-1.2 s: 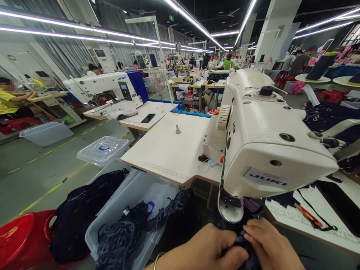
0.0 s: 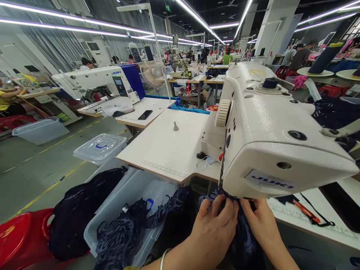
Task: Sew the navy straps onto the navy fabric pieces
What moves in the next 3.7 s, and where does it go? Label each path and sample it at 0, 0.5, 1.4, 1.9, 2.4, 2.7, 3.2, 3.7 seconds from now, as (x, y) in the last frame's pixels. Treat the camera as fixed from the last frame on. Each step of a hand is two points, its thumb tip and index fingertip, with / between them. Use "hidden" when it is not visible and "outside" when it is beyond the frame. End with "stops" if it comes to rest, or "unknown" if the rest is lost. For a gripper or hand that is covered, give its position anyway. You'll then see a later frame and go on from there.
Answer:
navy patterned fabric piece with straps: (241, 236) (242, 233) (249, 223) (228, 209) (239, 230) stops
left hand: (235, 220)/(237, 204) (233, 217)/(236, 203) (249, 246)/(243, 209) (189, 200)/(202, 184) (222, 218)/(235, 210) (221, 219)/(233, 210) (221, 214)/(232, 207) (222, 213)/(232, 206)
right hand: (242, 197)/(242, 195) (241, 197)/(241, 197) (311, 232)/(305, 229) (259, 209)/(250, 207) (245, 204)/(243, 205) (242, 201)/(236, 203) (240, 199)/(239, 208) (241, 199)/(239, 207)

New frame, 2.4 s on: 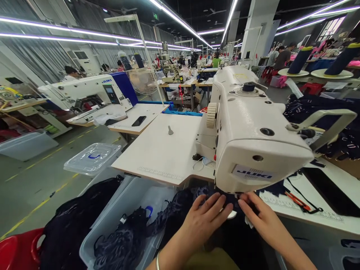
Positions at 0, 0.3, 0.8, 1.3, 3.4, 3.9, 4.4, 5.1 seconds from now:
navy patterned fabric piece with straps: (235, 225) (235, 229) (236, 228) (236, 227) (175, 222) (193, 232) (225, 249) (229, 250)
left hand: (219, 215)/(230, 206) (219, 216)/(229, 206) (218, 212)/(228, 204) (219, 211)/(228, 203) (172, 224)/(169, 231) (133, 194)/(137, 193) (214, 213)/(214, 218) (220, 226)/(224, 223)

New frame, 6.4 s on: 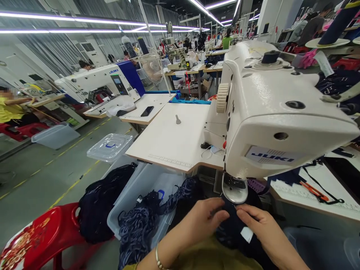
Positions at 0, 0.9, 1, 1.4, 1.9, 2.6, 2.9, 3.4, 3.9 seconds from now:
navy patterned fabric piece with straps: (235, 229) (237, 222) (237, 222) (241, 224) (249, 224) (246, 218) (243, 213) (246, 208) (247, 209)
left hand: (226, 211)/(225, 212) (232, 220)/(230, 221) (234, 220)/(232, 220) (239, 227)/(237, 230) (243, 227)/(243, 229) (239, 200)/(237, 199) (238, 200)/(243, 192) (237, 204)/(243, 196) (243, 200)/(240, 184)
right hand: (236, 210)/(230, 211) (235, 215)/(234, 211) (237, 216)/(235, 211) (245, 223)/(244, 203) (252, 226)/(256, 232) (244, 197)/(242, 196) (240, 185)/(242, 183) (246, 176)/(241, 173) unknown

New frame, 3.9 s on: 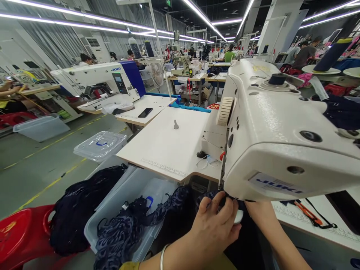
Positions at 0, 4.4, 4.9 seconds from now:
left hand: (239, 221)/(237, 202) (281, 207)/(288, 186) (277, 206)/(286, 186)

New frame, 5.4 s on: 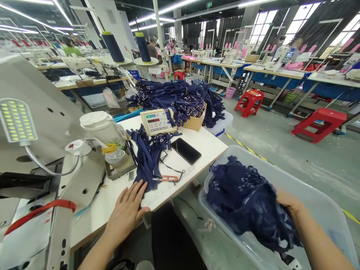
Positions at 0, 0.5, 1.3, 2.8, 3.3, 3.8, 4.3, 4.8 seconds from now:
bundle of navy patterned fabric pieces: (250, 202) (219, 210) (208, 234) (219, 205) (193, 214) stops
left hand: (149, 207)/(147, 184) (148, 208)/(146, 186) (162, 245)/(179, 245) unknown
right hand: (254, 195)/(249, 188) (206, 198)/(195, 187) outside (184, 196)/(185, 188) outside outside outside outside

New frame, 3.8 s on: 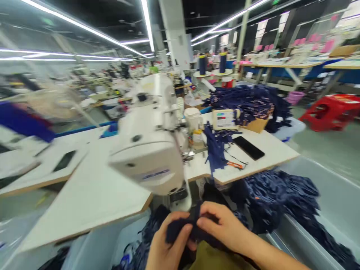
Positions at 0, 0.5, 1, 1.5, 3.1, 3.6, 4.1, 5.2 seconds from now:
navy patterned fabric piece: (191, 227) (196, 227) (197, 222) (195, 223) (201, 218) (193, 223) (194, 233) (194, 227)
right hand: (195, 224)/(198, 227) (186, 196)/(194, 199) (194, 195)/(194, 187) (187, 193)/(188, 200) (206, 199)/(205, 197) (209, 200)/(209, 203) (183, 200)/(189, 204) (187, 187)/(189, 191)

